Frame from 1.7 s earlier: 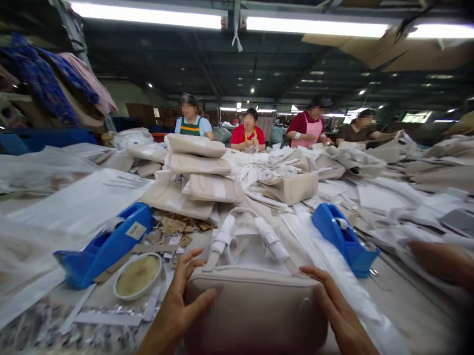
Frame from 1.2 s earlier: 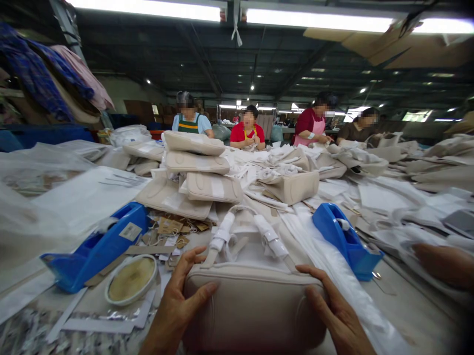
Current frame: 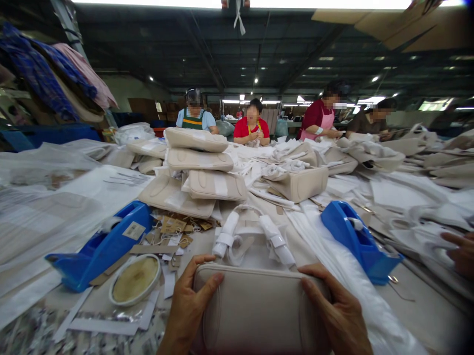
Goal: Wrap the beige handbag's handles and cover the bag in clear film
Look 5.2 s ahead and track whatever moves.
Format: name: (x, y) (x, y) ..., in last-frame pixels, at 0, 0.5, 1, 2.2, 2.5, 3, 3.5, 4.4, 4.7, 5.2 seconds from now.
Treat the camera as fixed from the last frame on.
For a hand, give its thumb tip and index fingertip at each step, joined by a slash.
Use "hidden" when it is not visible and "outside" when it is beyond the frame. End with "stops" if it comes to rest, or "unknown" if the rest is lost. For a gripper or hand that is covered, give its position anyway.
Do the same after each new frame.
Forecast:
beige handbag with wrapped handles: (259, 301) (255, 294) (253, 296) (248, 278) (262, 284) (265, 286) (261, 283) (249, 277) (246, 278) (243, 276)
left hand: (220, 272)/(213, 263) (218, 268)/(212, 260) (220, 268)/(219, 264) (250, 232)/(258, 230) (252, 231)/(260, 231) (265, 235)/(265, 231) (264, 237)/(264, 233) (258, 234)/(263, 230) (244, 227)/(249, 216) (237, 212)/(241, 204)
right hand: (303, 280)/(301, 274) (293, 269)/(292, 270) (246, 274)/(242, 280) (270, 244)/(271, 225) (275, 243)/(273, 224) (281, 242)/(276, 231) (265, 214)/(254, 204) (258, 232)/(244, 219) (260, 235)/(248, 221) (253, 236)/(246, 233)

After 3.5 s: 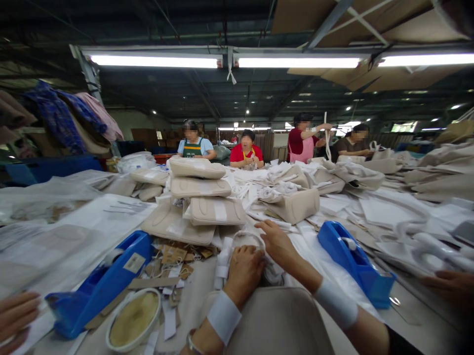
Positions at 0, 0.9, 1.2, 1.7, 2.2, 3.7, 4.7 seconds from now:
beige handbag with wrapped handles: (267, 316) (254, 309) (251, 309) (248, 308) (257, 312) (245, 311) (245, 303)
left hand: (265, 263)/(265, 258) (259, 261)/(264, 255) (245, 253)/(249, 242) (238, 238)/(241, 230) (249, 250)/(256, 245) (244, 262)/(250, 263) (236, 266)/(245, 267)
right hand: (264, 238)/(254, 229) (259, 258)/(245, 245) (261, 261)/(249, 247) (255, 263)/(248, 259) (263, 259)/(253, 254) (256, 264)/(249, 257) (255, 266)/(248, 255)

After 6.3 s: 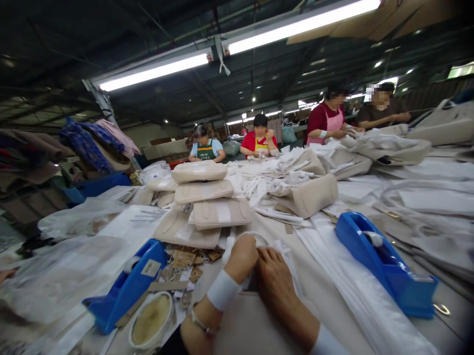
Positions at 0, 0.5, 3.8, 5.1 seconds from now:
beige handbag with wrapped handles: (252, 316) (259, 316) (242, 285) (278, 314)
right hand: (261, 265)/(252, 258) (261, 266)/(252, 265) (223, 198)/(228, 207) (270, 233)/(272, 226)

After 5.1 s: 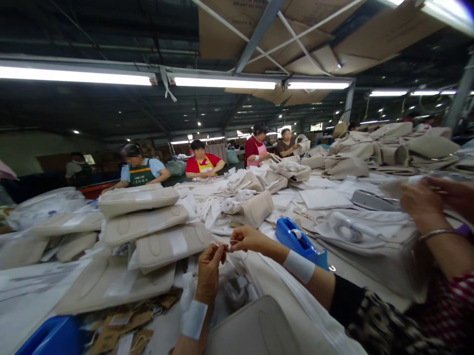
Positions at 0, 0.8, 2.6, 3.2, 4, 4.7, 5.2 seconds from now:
beige handbag with wrapped handles: (248, 330) (245, 310) (242, 309) (241, 305) (242, 312) (241, 309) (244, 308)
left hand: (224, 247)/(225, 251) (205, 245)/(205, 245) (217, 269)/(219, 265) (217, 251)/(214, 250) (210, 247)/(205, 245) (206, 248)/(200, 245) (215, 252)/(219, 242)
right hand: (232, 251)/(233, 245) (235, 250)/(232, 245) (217, 252)/(219, 254) (226, 242)/(222, 239) (222, 243)/(226, 247) (216, 250)/(225, 253) (218, 258)/(224, 257)

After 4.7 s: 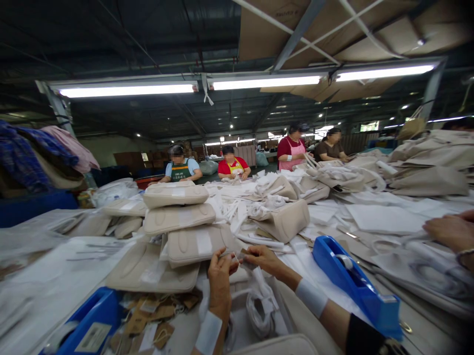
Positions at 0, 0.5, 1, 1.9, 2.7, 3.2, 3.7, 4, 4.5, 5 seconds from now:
beige handbag with wrapped handles: (267, 340) (270, 339) (270, 348) outside outside outside outside outside (263, 343) (256, 334)
clear film bag: (315, 286) (315, 286) (315, 286) (315, 286) (315, 286) (315, 286) (312, 304) (309, 318) outside outside
left hand: (231, 254)/(225, 249) (240, 261)/(246, 251) (243, 260)/(244, 263) (250, 276)/(260, 272) (242, 269)/(250, 266) (242, 270)/(250, 267) (242, 272)/(250, 268) (243, 267)/(247, 257) (252, 273)/(256, 257) (252, 294)/(262, 263)
right hand: (242, 258)/(251, 264) (243, 269)/(250, 268) (248, 267)/(247, 262) (265, 252)/(263, 252) (302, 253)/(303, 258) (293, 238)/(298, 236) unknown

